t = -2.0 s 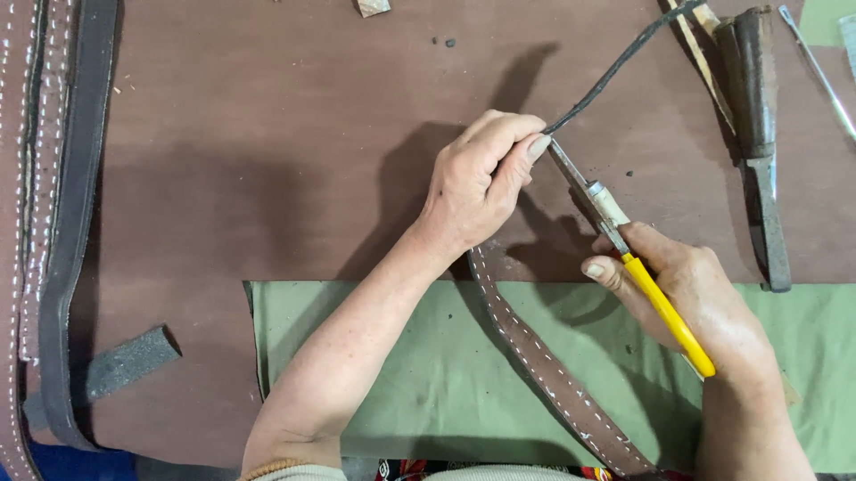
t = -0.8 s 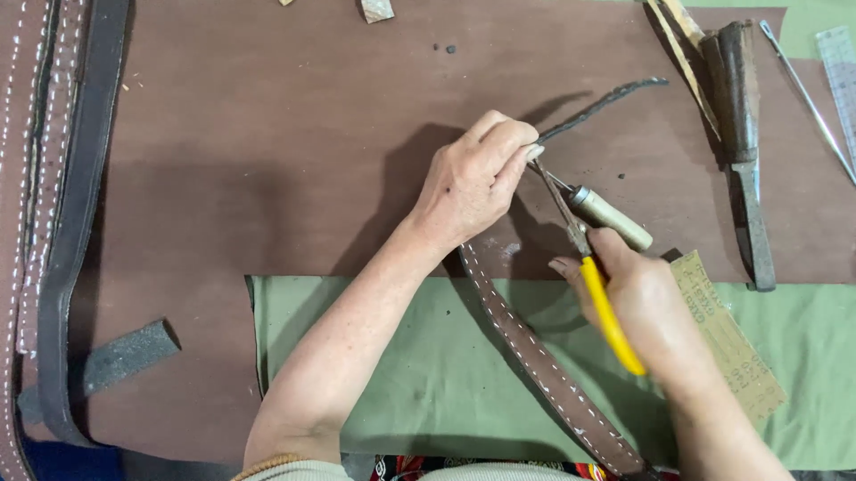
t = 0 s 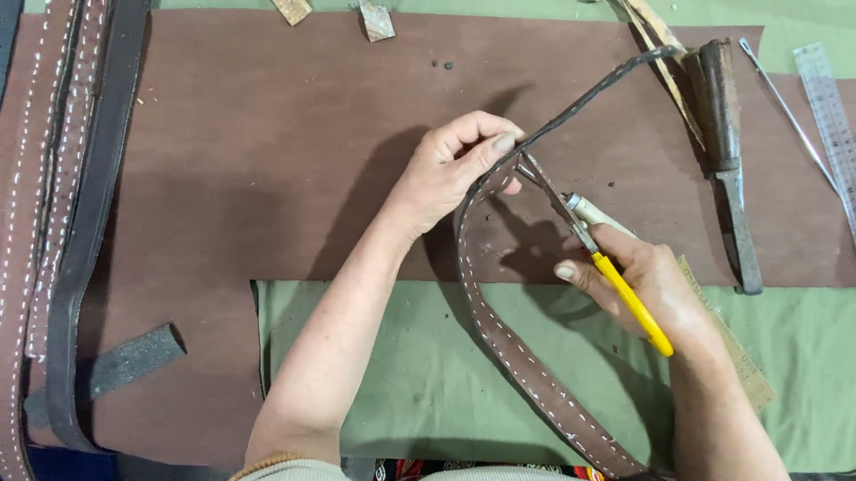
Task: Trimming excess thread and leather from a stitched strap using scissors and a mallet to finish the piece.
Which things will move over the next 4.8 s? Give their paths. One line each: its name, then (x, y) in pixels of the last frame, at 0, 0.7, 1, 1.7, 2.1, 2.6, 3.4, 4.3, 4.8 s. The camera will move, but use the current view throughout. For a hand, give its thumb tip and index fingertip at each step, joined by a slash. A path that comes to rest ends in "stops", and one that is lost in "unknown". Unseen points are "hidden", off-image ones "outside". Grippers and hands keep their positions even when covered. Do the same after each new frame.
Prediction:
brown leather strap with white stitching: (469, 278) (583, 347) (585, 387) (601, 411) (624, 425) (624, 415) (656, 398) (595, 295) (509, 294)
scissors with yellow and red handles: (595, 251) (590, 358) (564, 275) (564, 275) (564, 275) (564, 275) (564, 275) (560, 321) (516, 269)
left hand: (510, 138)/(520, 141) (628, 367)/(640, 345) (638, 405)/(652, 389) (637, 462)/(583, 426) (624, 389)/(594, 420) (607, 391)/(566, 393) (657, 386)/(606, 397) (630, 290)/(634, 234) (497, 204)/(495, 159)
right hand: (563, 271)/(599, 274) (560, 321)/(579, 237) (732, 424)/(636, 381) (692, 365)/(624, 369) (679, 342)/(631, 367) (659, 348)/(616, 367) (695, 339)/(637, 349) (573, 295)/(574, 262) (519, 299)/(551, 229)

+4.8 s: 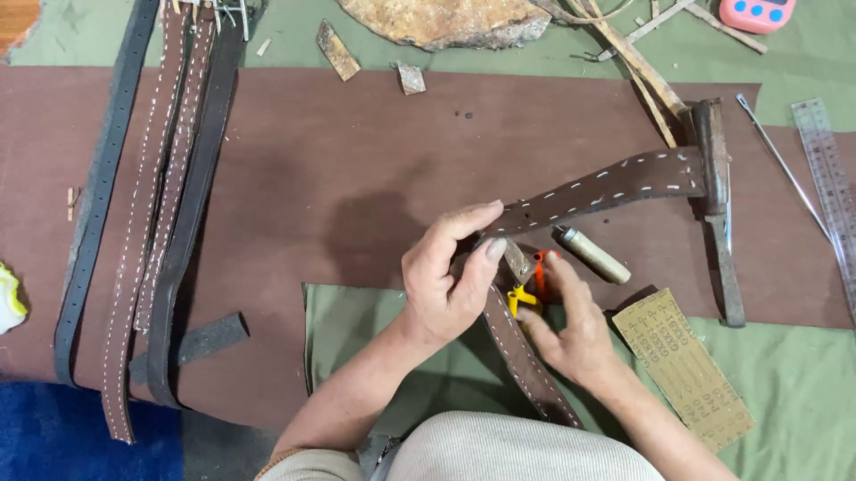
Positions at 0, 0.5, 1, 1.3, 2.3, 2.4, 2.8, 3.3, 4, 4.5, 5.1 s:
brown leather strap with white stitching: (498, 305) (474, 281) (480, 280) (484, 282) (489, 290) (485, 290) (484, 291) (493, 300) (602, 297) (643, 307) (630, 331)
scissors with yellow and red handles: (522, 283) (551, 295) (565, 345) (558, 339) (574, 323) (571, 321) (567, 336) (543, 315) (577, 252) stops
left hand: (493, 239)/(493, 206) (476, 230)/(482, 187) (485, 229)/(479, 193) (490, 236)/(484, 202) (490, 237)/(501, 221) (490, 237)/(502, 225) (491, 239)/(505, 231) (501, 246)/(517, 243) (578, 285)/(594, 283) (615, 332)/(621, 305) (622, 322)/(616, 333)
right hand: (524, 309)/(553, 252) (554, 329)/(558, 270) (589, 386)/(545, 336) (585, 373)/(536, 334) (582, 369)/(589, 299) (577, 364)/(587, 296) (583, 356)/(532, 341) (531, 329)/(541, 283) (590, 342)/(599, 304) (711, 269)/(624, 264) (691, 291)/(613, 288)

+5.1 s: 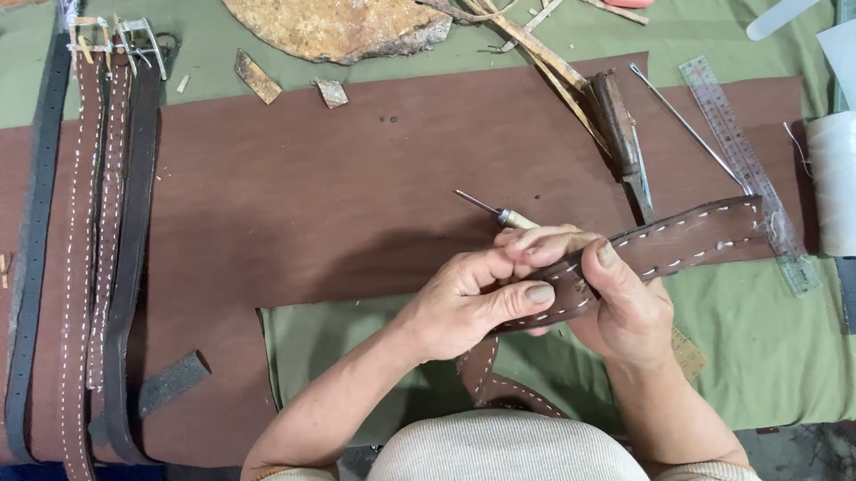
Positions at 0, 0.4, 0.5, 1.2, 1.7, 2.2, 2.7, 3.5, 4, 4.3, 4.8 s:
brown leather strap with white stitching: (555, 301) (563, 294) (569, 289) (570, 289) (578, 295) (556, 297) (521, 291) (524, 306) (514, 288) (534, 294) (531, 288)
left hand: (546, 293)/(550, 305) (553, 281)/(567, 264) (556, 279)/(557, 275) (552, 282)/(553, 274) (557, 292)/(545, 296) (543, 275)/(523, 303) (528, 249)/(522, 286) (525, 286)/(521, 295) (547, 306)/(531, 296) (528, 281)/(517, 289) (522, 291)/(529, 273)
right hand: (596, 252)/(531, 262) (592, 255)/(534, 265) (594, 254)/(539, 265) (584, 252)/(537, 274) (594, 263)/(538, 285) (577, 248)/(517, 275) (539, 239)/(495, 265) (545, 256)/(497, 282) (560, 251)/(504, 280) (540, 245)/(502, 277) (538, 250)/(502, 278)

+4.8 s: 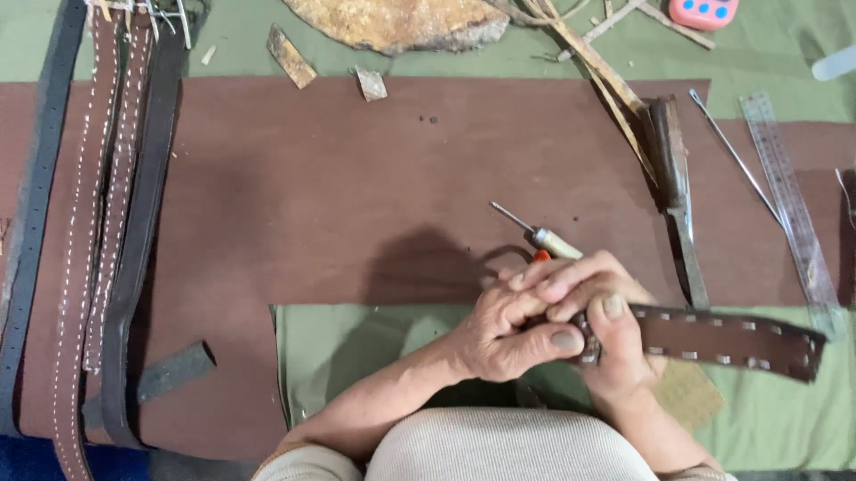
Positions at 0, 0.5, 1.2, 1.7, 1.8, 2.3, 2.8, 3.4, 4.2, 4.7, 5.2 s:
brown leather strap with white stitching: (586, 337) (569, 347) (507, 362) (514, 360) (514, 361) (516, 361) (514, 356) (509, 357) (515, 357) (516, 367) (516, 365)
chisel with thick wooden handle (mallet): (674, 200) (674, 200) (674, 200) (687, 194) (692, 196) (767, 352) (637, 321) (806, 322) (737, 310) (779, 405) (675, 352)
left hand: (574, 337)/(579, 316) (566, 337)/(564, 326) (543, 326)/(540, 274) (560, 318)/(558, 267) (558, 314)/(557, 264) (559, 308)/(556, 265) (561, 314)/(559, 282) (552, 313)/(548, 284) (559, 311)/(556, 280) (564, 309)/(548, 284) (563, 302)/(546, 281)
right hand: (606, 303)/(554, 322) (636, 313)/(560, 293) (542, 248)/(538, 252) (665, 200)/(693, 199) (677, 197)/(698, 202) (733, 358)/(818, 326) (693, 342)/(724, 341) (830, 357)/outside (759, 315)/(794, 242) (715, 399)/(776, 324) (669, 358)/(713, 294)

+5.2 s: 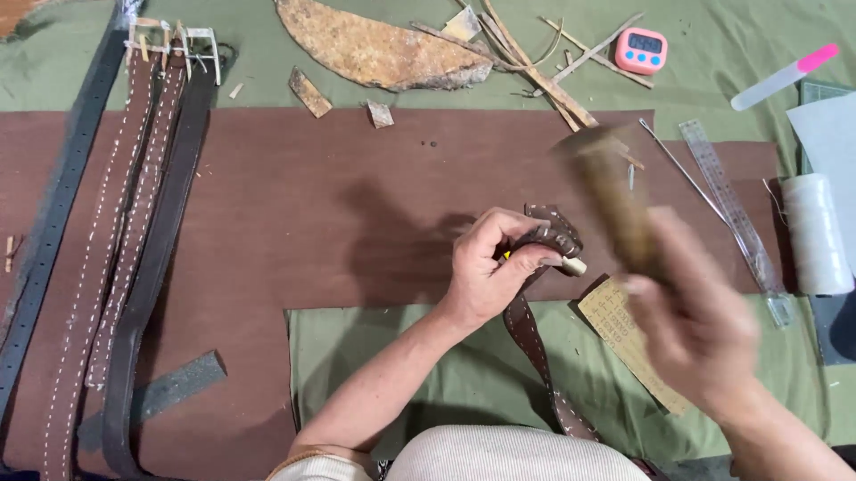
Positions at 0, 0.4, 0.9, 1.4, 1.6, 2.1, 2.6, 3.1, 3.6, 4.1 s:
brown leather strap with white stitching: (518, 307) (518, 311) (515, 310) (517, 308) (518, 308) (503, 307) (497, 295) (502, 293) (449, 280) (450, 302)
scissors with yellow and red handles: (507, 254) (507, 254) (507, 254) (515, 254) (518, 254) (522, 254) (525, 300) (547, 302) (624, 331) (588, 415)
chisel with thick wooden handle (mallet): (642, 261) (703, 236) (611, 209) (665, 172) (656, 207) (653, 226) stops
left hand: (552, 249)/(537, 233) (553, 251)/(541, 235) (565, 262)/(565, 248) (554, 261)/(545, 234) (551, 260)/(545, 231) (519, 259)/(495, 231) (493, 228)/(491, 232) (486, 213)/(489, 211) (352, 144)/(365, 148) (352, 144)/(365, 160)
right hand: (640, 288)/(666, 227) (689, 276)/(726, 203) (653, 251)/(614, 182) (665, 200)/(678, 152) (648, 224)/(667, 199) (507, 258)/(511, 245) (526, 310)/(522, 325) (566, 349)/(562, 349) (602, 380)/(590, 368) (597, 462)/(593, 451)

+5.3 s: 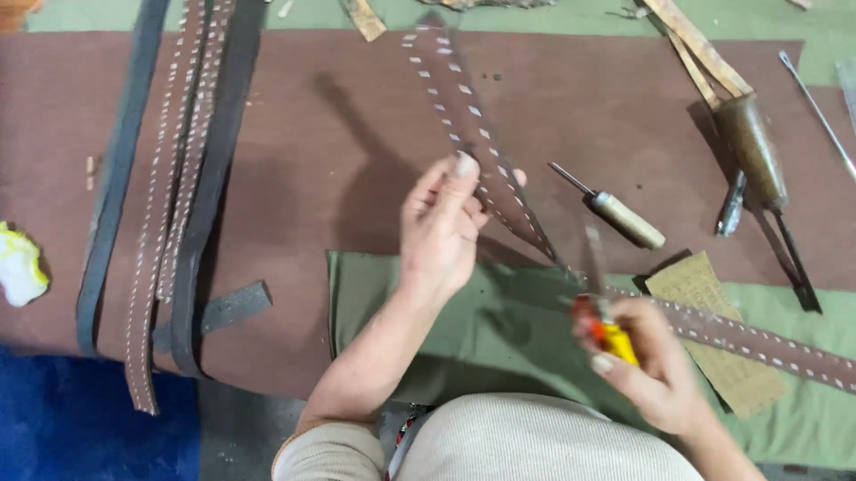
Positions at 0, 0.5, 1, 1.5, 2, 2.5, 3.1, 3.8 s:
brown leather strap with white stitching: (568, 271) (607, 231) (593, 236) (640, 272) (661, 229) (643, 220) (635, 221) (636, 216)
scissors with yellow and red handles: (602, 310) (743, 302) (745, 334) outside (648, 326) (563, 296) (561, 310) (572, 305)
left hand: (467, 166)/(475, 168) (467, 115)/(478, 121) (462, 111)/(471, 99) (465, 166)/(467, 162) (500, 198)/(494, 205) (506, 202)/(499, 215) (507, 195)/(503, 212) (516, 205)/(516, 213)
right hand: (599, 360)/(600, 330) (694, 356)/(722, 330) (698, 348)/(741, 337) (849, 430)/outside (651, 366)/(658, 321) (579, 327)/(541, 291) (592, 342)/(565, 300) (603, 319)/(544, 316)

